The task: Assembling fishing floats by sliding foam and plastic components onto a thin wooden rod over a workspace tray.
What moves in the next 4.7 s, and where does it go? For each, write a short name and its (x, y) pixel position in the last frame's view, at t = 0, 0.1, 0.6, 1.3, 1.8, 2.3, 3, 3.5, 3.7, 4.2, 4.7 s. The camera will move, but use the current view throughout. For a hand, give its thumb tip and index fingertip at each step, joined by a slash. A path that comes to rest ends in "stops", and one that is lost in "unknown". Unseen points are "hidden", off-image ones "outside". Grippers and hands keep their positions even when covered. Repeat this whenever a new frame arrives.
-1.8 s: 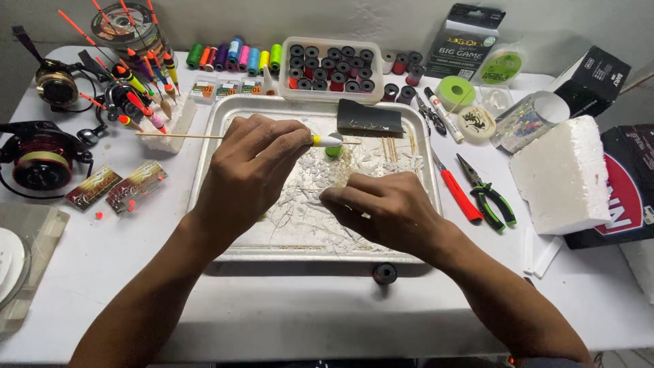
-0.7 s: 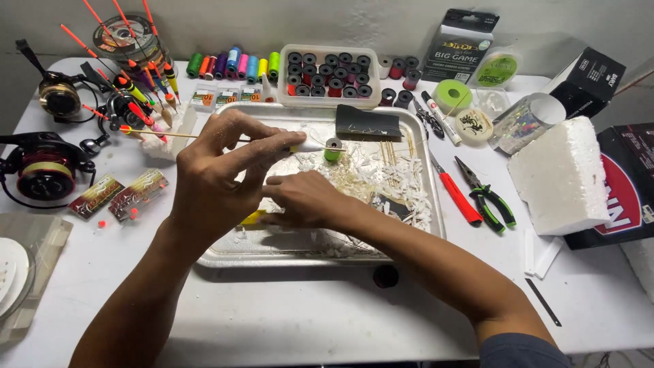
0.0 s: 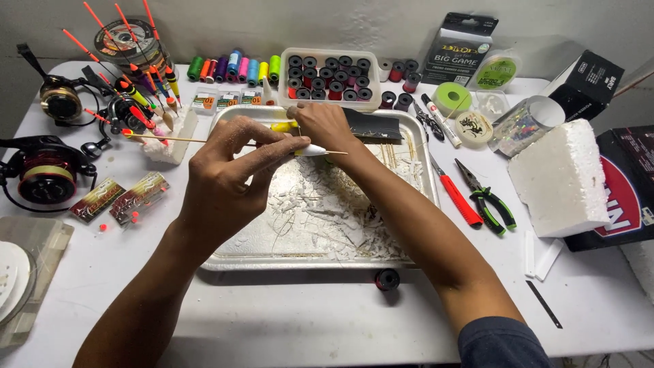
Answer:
white foam float on a wooden rod: (304, 150) (303, 150) (309, 151) (316, 144) (333, 148) (343, 156) (325, 142) (344, 167) (350, 176) (332, 159) (332, 165)
yellow thread spool: (284, 127) (285, 126) (321, 123) stops
left hand: (275, 145)/(304, 139) (287, 146)/(303, 136) (291, 149)/(304, 139) (304, 146)/(315, 130) (319, 153)/(330, 133) (329, 167)/(343, 141) (314, 150)/(316, 131) (334, 174)/(340, 158) (340, 182)/(344, 170) (323, 166)/(327, 152) (323, 170)/(325, 163)
right hand: (298, 124)/(294, 115) (299, 122)/(293, 110) (376, 106)/(376, 85) (404, 176)/(393, 122) (337, 163)/(326, 150) (346, 157)/(339, 157) (325, 178)/(328, 180) (356, 162)/(360, 158) (361, 144)/(366, 143) (340, 172)/(335, 162) (342, 185)/(343, 183)

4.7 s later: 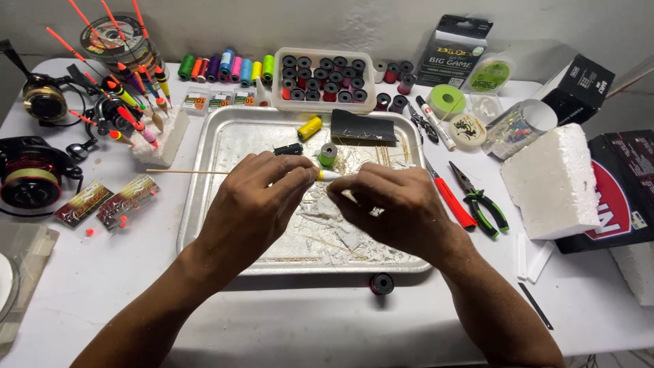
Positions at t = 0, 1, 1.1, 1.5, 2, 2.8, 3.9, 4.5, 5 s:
white foam float on a wooden rod: (322, 175) (317, 170) (321, 173) (333, 191) (325, 180) (338, 194) (337, 190) (332, 182) (331, 178)
left hand: (313, 180)/(314, 172) (306, 174)/(307, 172) (310, 178)/(310, 173) (322, 196)/(326, 189) (315, 184)/(315, 180) (328, 199)/(330, 193) (329, 195)/(334, 182) (323, 188)/(329, 174) (323, 184)/(327, 169)
right hand: (332, 195)/(333, 194) (316, 213)/(322, 215) (322, 213)/(324, 208) (345, 167)/(348, 162) (326, 191)/(333, 191) (350, 156)/(353, 155) (350, 172)/(354, 171) (335, 183)/(335, 169) (339, 197)/(339, 191)

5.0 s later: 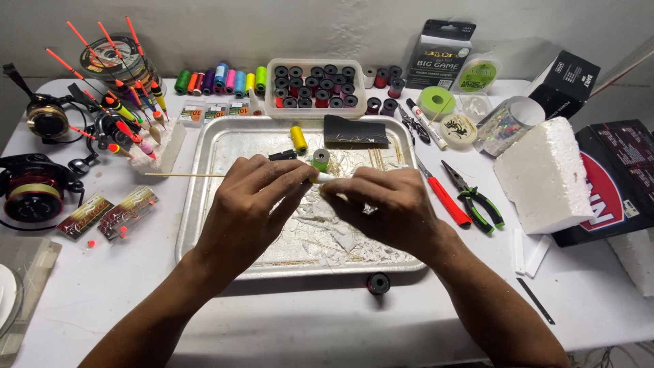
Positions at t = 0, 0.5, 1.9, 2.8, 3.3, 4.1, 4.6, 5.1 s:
white foam float on a wooden rod: (317, 178) (326, 191) (316, 187) (301, 165) (317, 188) (308, 175) (311, 178) (312, 179)
left hand: (309, 184)/(312, 169) (317, 197)/(323, 183) (315, 193)/(316, 178) (297, 169)/(296, 159) (315, 193)/(316, 182) (303, 177)/(305, 160) (305, 183)/(308, 171) (307, 182)/(310, 172)
right hand: (326, 196)/(324, 190) (334, 164)/(338, 160) (330, 176)/(330, 170) (312, 204)/(312, 198) (333, 169)/(335, 161) (326, 194)/(326, 185) (327, 181)/(324, 167) (333, 179)/(335, 172)

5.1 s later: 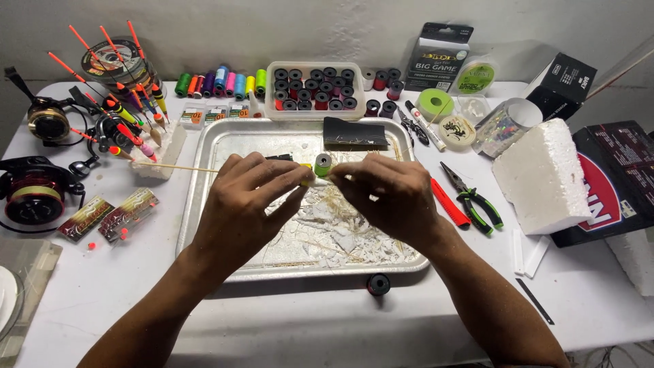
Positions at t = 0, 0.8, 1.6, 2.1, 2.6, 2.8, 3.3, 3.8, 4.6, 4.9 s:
white foam float on a wooden rod: (313, 181) (306, 177) (298, 169) (317, 187) (327, 192) (309, 172) (324, 197) (308, 170) (304, 173) (313, 183)
left hand: (307, 184)/(311, 174) (302, 176)/(307, 170) (299, 169)/(296, 161) (314, 193)/(319, 182) (316, 197)/(326, 185) (297, 177)/(302, 164) (316, 199)/(325, 191) (303, 175)/(302, 167) (299, 177)/(296, 165) (310, 189)/(309, 180)
right hand: (333, 181)/(335, 174) (333, 184)/(335, 173) (316, 205)/(315, 195) (334, 187)/(333, 182) (325, 182)/(324, 173) (307, 207)/(312, 202) (338, 173)/(343, 166) (311, 210)/(313, 205) (310, 206)/(309, 199) (324, 190)/(324, 183)

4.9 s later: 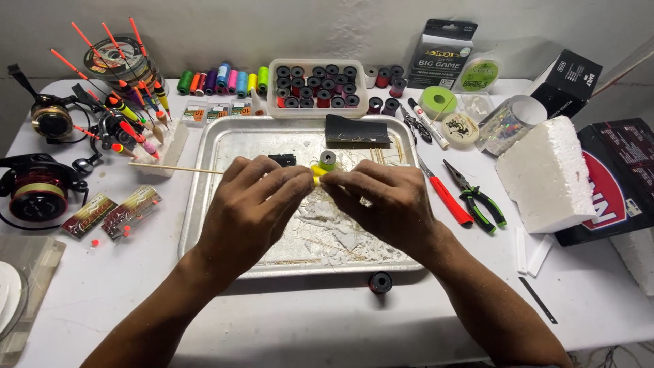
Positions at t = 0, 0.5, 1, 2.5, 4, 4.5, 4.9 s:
white foam float on a wooden rod: (315, 181) (323, 195) (304, 170) (297, 184) (290, 217) (294, 211) (300, 193)
yellow thread spool: (319, 173) (319, 173) (319, 173) (339, 179) (352, 164) (311, 132) (295, 133)
left hand: (312, 186)/(311, 177) (319, 201)/(315, 193) (299, 176)/(294, 169) (291, 188)/(297, 178) (284, 220)/(291, 202) (286, 212)/(293, 199) (293, 196)/(299, 185)
right hand: (326, 187)/(326, 180) (332, 174)/(331, 165) (313, 198)/(316, 187) (348, 193)/(338, 170) (349, 176)/(357, 154) (321, 126)/(319, 115) (304, 106)/(303, 127)

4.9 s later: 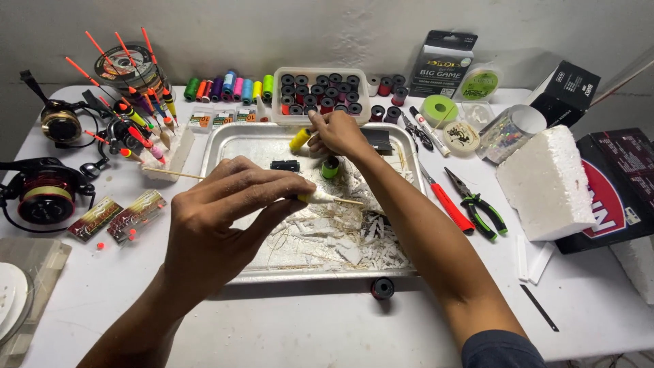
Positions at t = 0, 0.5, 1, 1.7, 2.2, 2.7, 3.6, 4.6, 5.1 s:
white foam float on a wooden rod: (309, 196) (310, 199) (320, 174) (314, 156) (307, 193) (300, 226) (309, 258) (322, 196) (325, 204)
left hand: (301, 199)/(308, 189) (303, 200)/(308, 192) (309, 177)/(315, 163) (311, 161)/(317, 148) (306, 204)/(308, 191) (297, 230)/(299, 218) (309, 265)/(309, 256) (321, 202)/(325, 192) (323, 212)/(324, 203)
right hand: (308, 112)/(307, 133) (368, 166)/(375, 171) (316, 198)/(309, 179) (323, 175)/(319, 171) (321, 184)/(317, 183) (296, 144)/(295, 145) (324, 57)/(328, 59) (337, 189)/(328, 189) (335, 180)/(335, 177)

